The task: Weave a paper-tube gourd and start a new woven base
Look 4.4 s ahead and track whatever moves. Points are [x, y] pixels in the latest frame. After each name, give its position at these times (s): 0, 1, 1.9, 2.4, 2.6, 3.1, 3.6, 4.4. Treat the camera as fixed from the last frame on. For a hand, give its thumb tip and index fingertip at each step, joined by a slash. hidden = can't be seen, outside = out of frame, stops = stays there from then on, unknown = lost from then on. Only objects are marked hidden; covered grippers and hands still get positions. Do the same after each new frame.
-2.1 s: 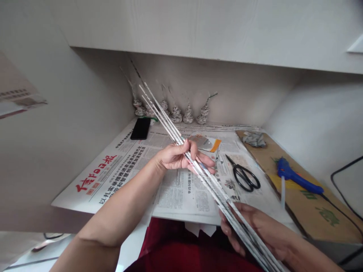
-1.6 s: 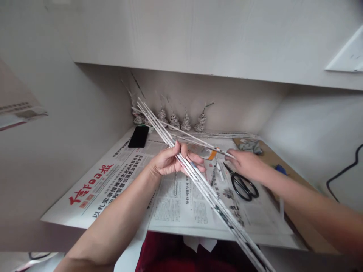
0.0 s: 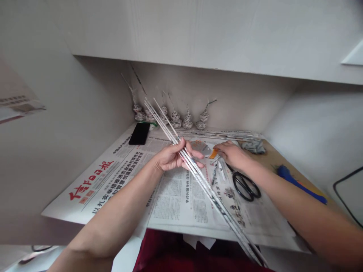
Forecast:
bundle of rolled newspaper tubes: [199, 174] [201, 170] [188, 164] [240, 161] [251, 165] [255, 168] [236, 170] [238, 170]
left hand: [186, 140]/[190, 153] [185, 138]/[194, 145] [175, 134]/[179, 134] [183, 135]/[192, 140] [185, 137]/[193, 141] [186, 138]/[193, 142] stops

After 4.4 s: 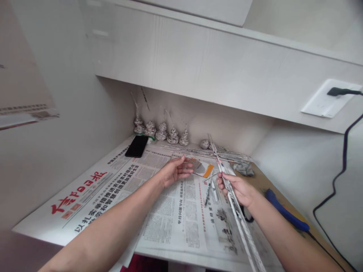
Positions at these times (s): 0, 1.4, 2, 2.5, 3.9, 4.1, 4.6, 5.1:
bundle of rolled newspaper tubes: [230, 190] [227, 188] [200, 184] [193, 174] [189, 170] [190, 173] [199, 191] [196, 193]
woven newspaper gourd: [206, 144] [206, 144] [206, 144] [206, 144] [194, 139] stops
left hand: [185, 156]/[189, 160] [193, 168]/[197, 174] [197, 167]/[200, 173] [191, 161]/[194, 166] [191, 160]/[192, 165] [190, 160]/[191, 165] [189, 160]/[191, 163] [190, 165]/[192, 168]
right hand: [219, 175]/[220, 175] [217, 178]/[217, 179] [196, 184]/[197, 190] [219, 143]/[217, 144] [198, 142]/[197, 137] [197, 147]/[195, 145] [194, 179]/[192, 166] [191, 190]/[185, 180]

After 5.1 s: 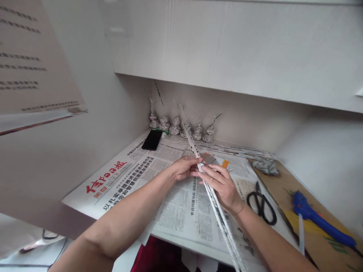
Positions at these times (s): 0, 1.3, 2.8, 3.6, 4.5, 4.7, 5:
bundle of rolled newspaper tubes: [209, 187] [204, 173] [206, 159] [204, 156] [199, 156] [199, 156] [195, 155]
left hand: [203, 160]/[205, 163] [205, 161]/[207, 164] [206, 158]/[207, 162] [205, 157]/[207, 161] [199, 153]/[210, 154] [199, 151]/[211, 153] [206, 158]/[210, 159]
right hand: [204, 184]/[197, 174] [207, 180]/[203, 180] [205, 176]/[204, 184] [203, 179]/[202, 188] [200, 181]/[202, 192] stops

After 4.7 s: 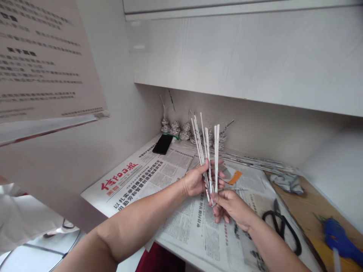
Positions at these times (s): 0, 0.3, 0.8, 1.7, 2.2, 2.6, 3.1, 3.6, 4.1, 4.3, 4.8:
bundle of rolled newspaper tubes: [209, 165] [205, 163] [205, 162] [200, 157] [201, 159] [202, 159] [204, 158] [206, 161] [203, 157] [206, 155] [204, 159]
left hand: [209, 160]/[222, 163] [216, 167]/[221, 169] [215, 165]/[220, 170] [210, 157]/[209, 165] [211, 158]/[211, 167] [213, 161]/[212, 169] [214, 162]/[214, 170] [222, 173]/[217, 176] [221, 175]/[215, 175] [221, 176]/[215, 175] [222, 179]/[218, 178]
right hand: [209, 192]/[211, 204] [208, 192]/[209, 204] [206, 199]/[208, 206] [212, 189]/[209, 194] [210, 191]/[204, 202] [205, 196]/[201, 204] [204, 199]/[202, 204] [205, 198]/[204, 203] [209, 193]/[207, 198] [210, 192]/[207, 196] [210, 191]/[206, 199]

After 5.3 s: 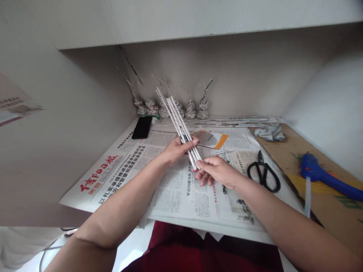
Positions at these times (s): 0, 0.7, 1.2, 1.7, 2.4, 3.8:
bundle of rolled newspaper tubes: [181, 130] [183, 130] [185, 129] [181, 129] [189, 121] [200, 123]
left hand: [199, 141]/[197, 144] [196, 139]/[200, 141] [198, 140]/[200, 140] [195, 135]/[195, 137] [201, 144]/[200, 142] [202, 147]/[200, 145]
right hand: [195, 162]/[194, 171] [199, 157]/[201, 164] [198, 162]/[200, 165] [199, 159]/[201, 162] [198, 161]/[200, 166] [318, 184]/[319, 172]

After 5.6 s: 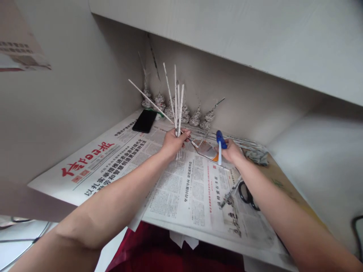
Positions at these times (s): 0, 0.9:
bundle of rolled newspaper tubes: [177, 119] [203, 133]
blue hot glue gun: [221, 141] [236, 161]
left hand: [192, 131]/[188, 132] [200, 154]/[199, 153]
right hand: [215, 147]/[219, 144] [229, 168]/[229, 171]

